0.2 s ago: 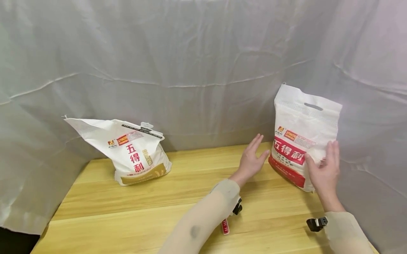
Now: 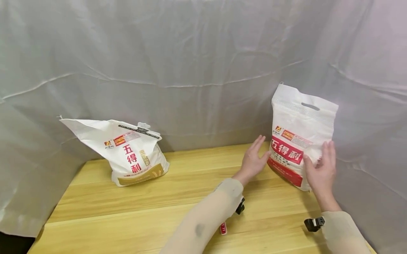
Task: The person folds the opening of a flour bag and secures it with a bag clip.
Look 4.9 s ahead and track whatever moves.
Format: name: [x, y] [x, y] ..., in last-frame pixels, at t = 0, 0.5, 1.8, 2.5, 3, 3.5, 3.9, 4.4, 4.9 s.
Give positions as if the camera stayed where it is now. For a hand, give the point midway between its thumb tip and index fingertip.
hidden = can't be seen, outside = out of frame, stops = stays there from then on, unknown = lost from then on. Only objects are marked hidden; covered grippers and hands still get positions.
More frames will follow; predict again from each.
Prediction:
white flour bag with red label: [299, 139] [300, 139] [290, 140] [269, 140] [250, 138] [232, 136] [216, 136] [201, 136] [198, 136]
left hand: [269, 142] [281, 141] [273, 144] [255, 147] [237, 147] [221, 147] [209, 149] [197, 151] [193, 152]
right hand: [317, 148] [316, 150] [310, 153] [289, 151] [276, 145] [253, 141] [240, 138] [226, 136] [224, 136]

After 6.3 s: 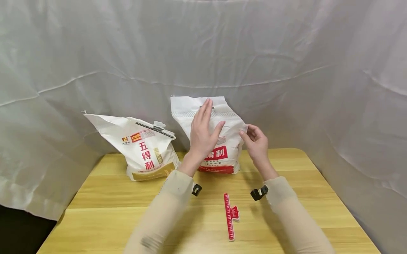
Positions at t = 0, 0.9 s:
left hand: [219, 111] [224, 101]

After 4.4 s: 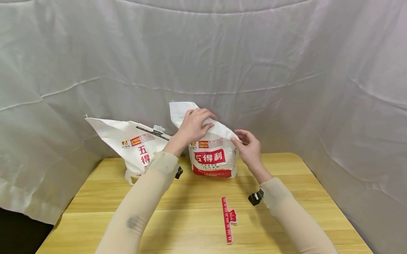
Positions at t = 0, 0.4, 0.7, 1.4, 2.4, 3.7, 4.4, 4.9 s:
right hand: [235, 135] [235, 137] [234, 137] [240, 137] [240, 175] [231, 215] stops

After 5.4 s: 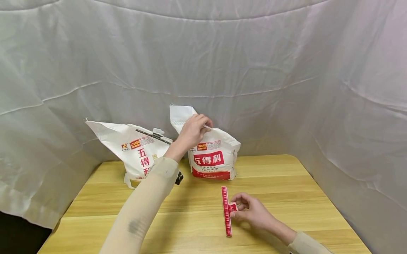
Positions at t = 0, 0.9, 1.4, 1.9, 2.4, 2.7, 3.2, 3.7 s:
red bag clip: [228, 210] [231, 187] [234, 172] [235, 160] [234, 146] [234, 140] [231, 132] [228, 130]
right hand: [232, 208] [237, 185] [240, 171] [241, 159] [240, 146] [239, 139] [237, 132] [233, 129]

